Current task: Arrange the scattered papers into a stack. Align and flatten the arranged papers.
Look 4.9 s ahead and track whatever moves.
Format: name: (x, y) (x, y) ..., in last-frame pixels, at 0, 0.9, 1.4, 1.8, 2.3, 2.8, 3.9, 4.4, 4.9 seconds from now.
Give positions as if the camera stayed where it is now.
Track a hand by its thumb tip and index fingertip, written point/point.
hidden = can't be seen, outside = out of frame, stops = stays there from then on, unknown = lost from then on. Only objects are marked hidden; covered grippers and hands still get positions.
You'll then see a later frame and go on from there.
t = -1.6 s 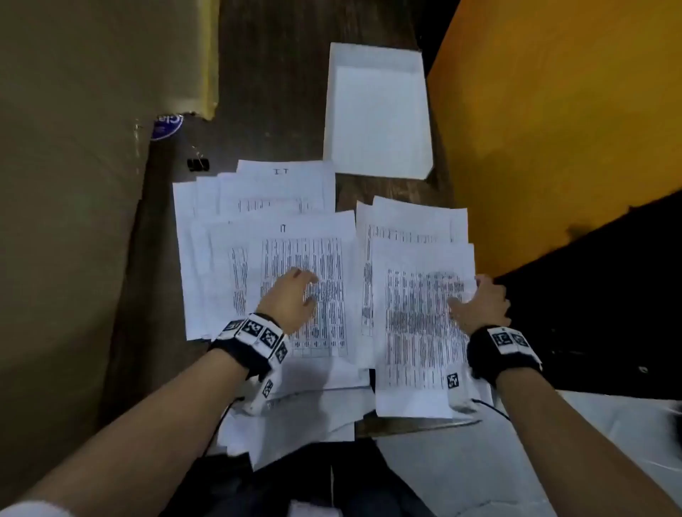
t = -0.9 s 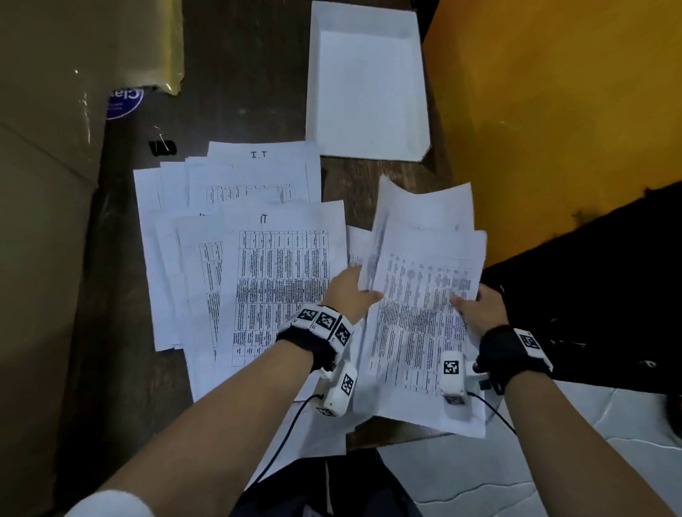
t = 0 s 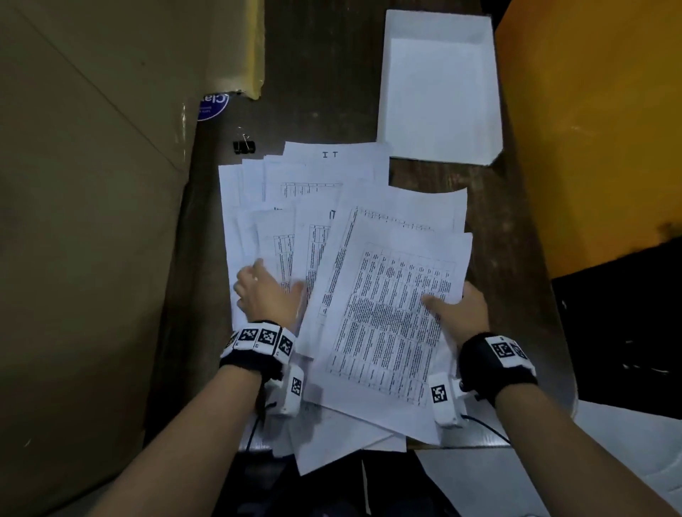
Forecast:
stack of printed white papers: (378, 312) (366, 321) (311, 289) (329, 289) (320, 285) (321, 283) (386, 98) (401, 105) (410, 122)
left hand: (301, 280)/(261, 262) (346, 298)/(331, 287) (270, 289)/(244, 266) (306, 274)/(285, 250) (281, 238)/(225, 229) (291, 244)/(283, 246) (342, 60)/(342, 37) (358, 61)/(351, 25) (374, 72)/(375, 31)
right hand: (422, 297)/(432, 285) (400, 308)/(407, 295) (410, 284)/(427, 268) (367, 274)/(386, 264) (353, 235)/(376, 225) (348, 229)/(368, 222) (430, 92)/(431, 78) (435, 105)/(448, 84) (461, 90)/(476, 40)

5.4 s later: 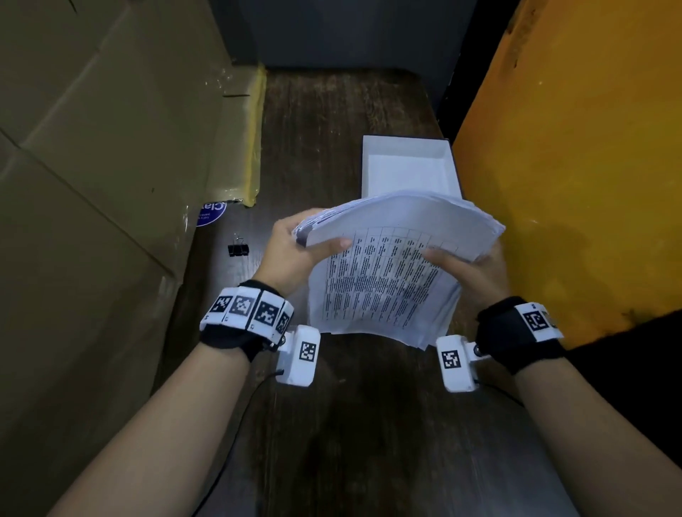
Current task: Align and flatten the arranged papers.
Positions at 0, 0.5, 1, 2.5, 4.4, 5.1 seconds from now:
stack of printed white papers: (389, 272) (395, 272) (387, 277) (373, 285) (375, 320) (355, 299)
left hand: (352, 243)/(348, 213) (358, 264)/(356, 233) (366, 278)/(352, 275) (309, 289)/(300, 255) (311, 315)/(305, 293) (351, 240)/(332, 235)
right hand: (420, 252)/(437, 224) (418, 276)/(425, 252) (406, 282)/(416, 266) (439, 294)/(450, 273) (443, 314)/(447, 303) (366, 264)/(376, 267)

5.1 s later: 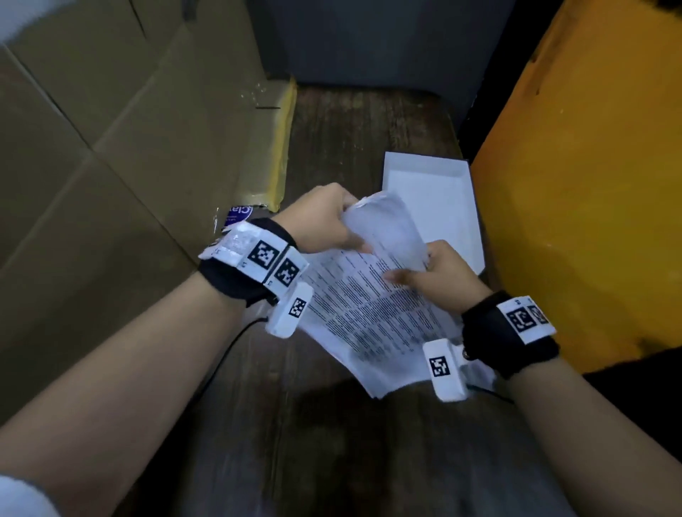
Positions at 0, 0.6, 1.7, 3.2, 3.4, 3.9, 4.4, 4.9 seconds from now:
stack of printed white papers: (371, 304) (387, 286) (386, 265) stops
left hand: (372, 249)/(355, 244) (354, 232)/(353, 189) (365, 230)/(347, 200) (357, 243)/(354, 225) stops
right hand: (384, 273)/(392, 277) (415, 268)/(419, 260) (426, 254)/(432, 233) (426, 270)/(430, 245) (416, 277)/(418, 251) (442, 244)/(466, 193) (435, 257)/(476, 200) (422, 258)/(428, 240)

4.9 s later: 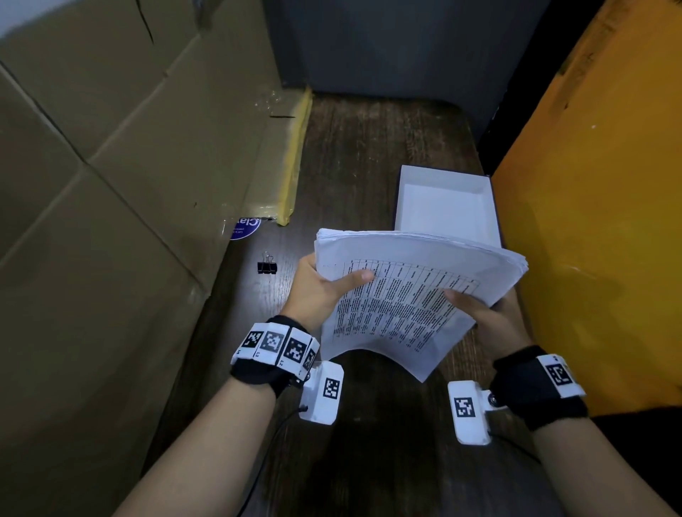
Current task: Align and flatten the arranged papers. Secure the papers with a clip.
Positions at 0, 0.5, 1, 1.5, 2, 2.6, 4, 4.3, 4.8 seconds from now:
stack of printed white papers: (400, 302) (388, 335) (332, 391) (311, 377) (310, 377) (319, 370) (335, 388) stops
black binder clip: (266, 268) (266, 268) (266, 268) (266, 268) (267, 269) (319, 274) (313, 290) (310, 291) (319, 296)
left hand: (371, 273)/(364, 251) (332, 258)/(342, 260) (281, 332)/(284, 328) (270, 328)/(272, 325) (267, 326)/(270, 322) (292, 307)/(295, 304) (310, 312)/(311, 301) (317, 314)/(317, 306) (310, 322)/(318, 310)
right hand: (443, 291)/(449, 270) (421, 285)/(417, 269) (344, 348)/(345, 345) (288, 248)/(289, 236) (266, 262)/(270, 262) (324, 273)/(321, 259) (310, 286)/(317, 277) (310, 310)/(316, 303) (310, 313)/(315, 277)

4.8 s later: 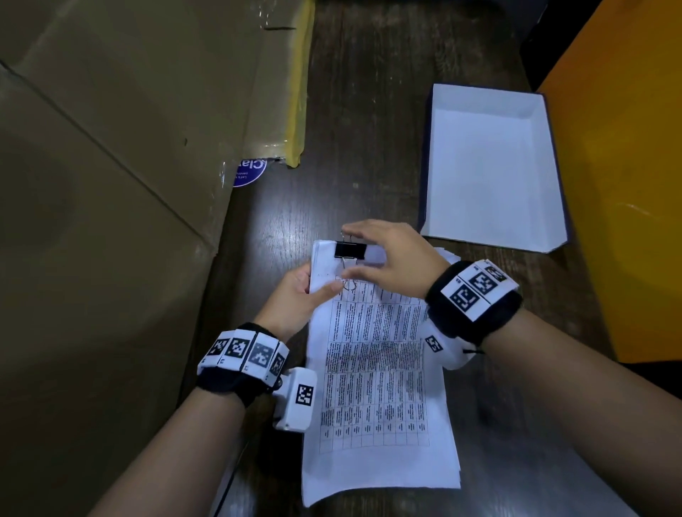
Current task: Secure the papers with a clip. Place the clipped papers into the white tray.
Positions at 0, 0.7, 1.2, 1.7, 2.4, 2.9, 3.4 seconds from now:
stack of printed white papers: (378, 360) (379, 357) (376, 306) (456, 296) (502, 166) (488, 170) (493, 168)
black binder clip: (350, 250) (344, 245) (320, 199) (433, 189) (486, 95) (480, 102) (480, 102)
left hand: (341, 281)/(348, 267) (334, 278)/(331, 256) (328, 230)/(319, 217) (393, 356)/(399, 337) (460, 186)/(451, 179) (448, 216)/(446, 187) (461, 211)/(454, 181)
right hand: (341, 272)/(342, 228) (379, 249)/(386, 211) (415, 359)/(414, 336) (481, 369)/(482, 358) (539, 206)/(552, 183) (530, 224)/(525, 204) (524, 231)/(532, 190)

